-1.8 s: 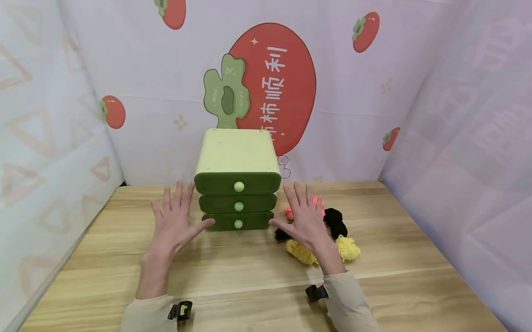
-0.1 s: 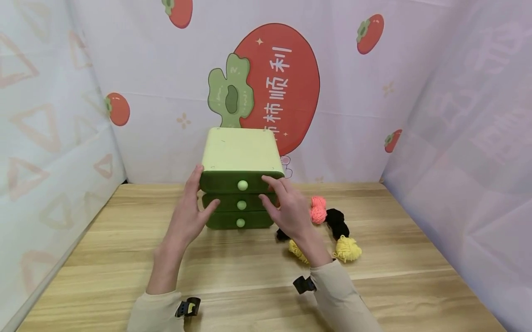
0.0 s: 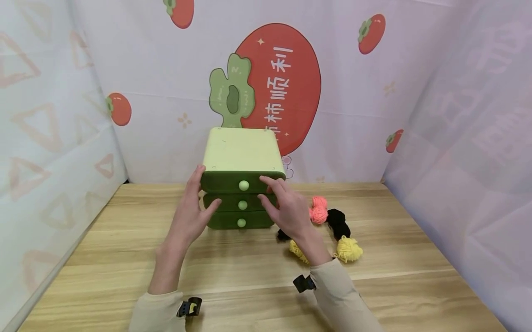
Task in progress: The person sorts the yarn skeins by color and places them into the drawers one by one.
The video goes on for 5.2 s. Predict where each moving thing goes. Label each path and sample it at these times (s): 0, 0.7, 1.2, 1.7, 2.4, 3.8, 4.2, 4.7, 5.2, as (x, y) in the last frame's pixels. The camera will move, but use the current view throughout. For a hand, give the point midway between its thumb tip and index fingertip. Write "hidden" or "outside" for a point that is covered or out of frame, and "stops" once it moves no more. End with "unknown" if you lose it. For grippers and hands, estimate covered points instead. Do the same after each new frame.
green drawer with round knob: (244, 183) (244, 183) (244, 185) (244, 190) (244, 195) stops
right hand: (258, 189) (241, 188) (242, 189) (243, 196) (243, 203) (267, 194) (287, 186) (303, 187) (300, 190)

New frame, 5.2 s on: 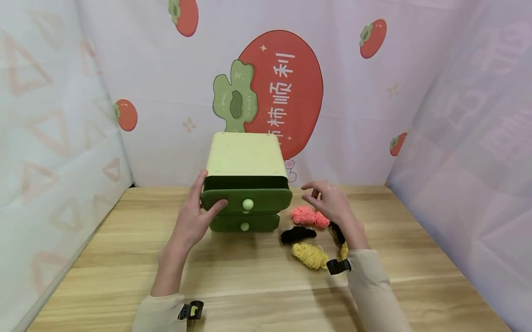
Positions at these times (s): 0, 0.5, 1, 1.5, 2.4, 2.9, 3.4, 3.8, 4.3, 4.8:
coral pink yarn skein: (303, 216) (303, 216) (303, 216) (303, 216) (303, 215) (303, 206) (302, 192) (301, 182) (282, 172) (249, 174)
right hand: (302, 194) (300, 199) (302, 207) (304, 215) (307, 214) (305, 206) (306, 193) (308, 182) (290, 173) (256, 173)

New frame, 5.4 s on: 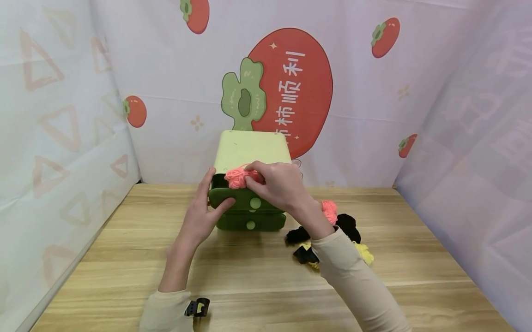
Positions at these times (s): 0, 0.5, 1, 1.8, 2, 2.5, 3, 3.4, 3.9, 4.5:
right hand: (246, 176) (240, 179) (235, 184) (255, 182) (263, 180) (288, 176) (305, 179) (312, 186) (316, 194) (320, 200)

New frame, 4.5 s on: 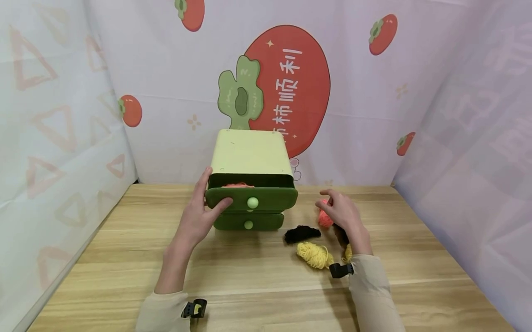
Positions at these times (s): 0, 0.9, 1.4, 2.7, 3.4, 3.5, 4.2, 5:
coral pink yarn skein: (325, 216) (327, 214) (328, 212) (329, 192) (326, 182) (323, 180) (300, 171) (267, 177)
right hand: (318, 199) (323, 216) (326, 221) (328, 197) (325, 189) (322, 187) (299, 180) (268, 181)

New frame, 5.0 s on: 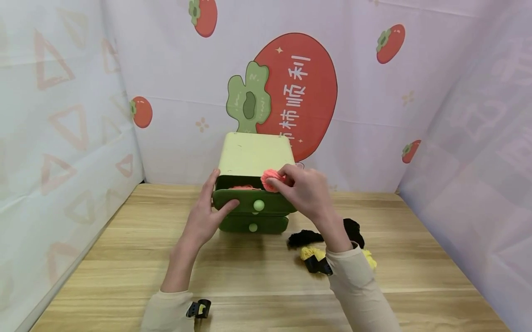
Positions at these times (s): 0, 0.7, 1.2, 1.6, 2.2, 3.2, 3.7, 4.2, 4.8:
green drawer with round knob: (258, 200) (258, 200) (258, 200) (258, 200) (258, 200) (258, 200) (257, 200) (258, 197) (258, 188)
right hand: (275, 184) (271, 175) (282, 195) (290, 189) (285, 186) (273, 197) (255, 212) (256, 207) (255, 197)

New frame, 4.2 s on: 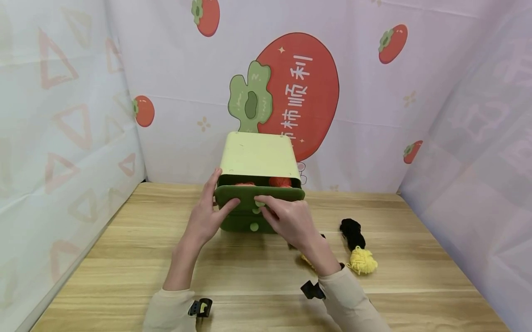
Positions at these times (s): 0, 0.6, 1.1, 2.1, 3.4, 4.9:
green drawer with round knob: (259, 196) (259, 187) stops
right hand: (257, 206) (257, 196) (257, 192) (254, 209) (255, 212) (258, 231)

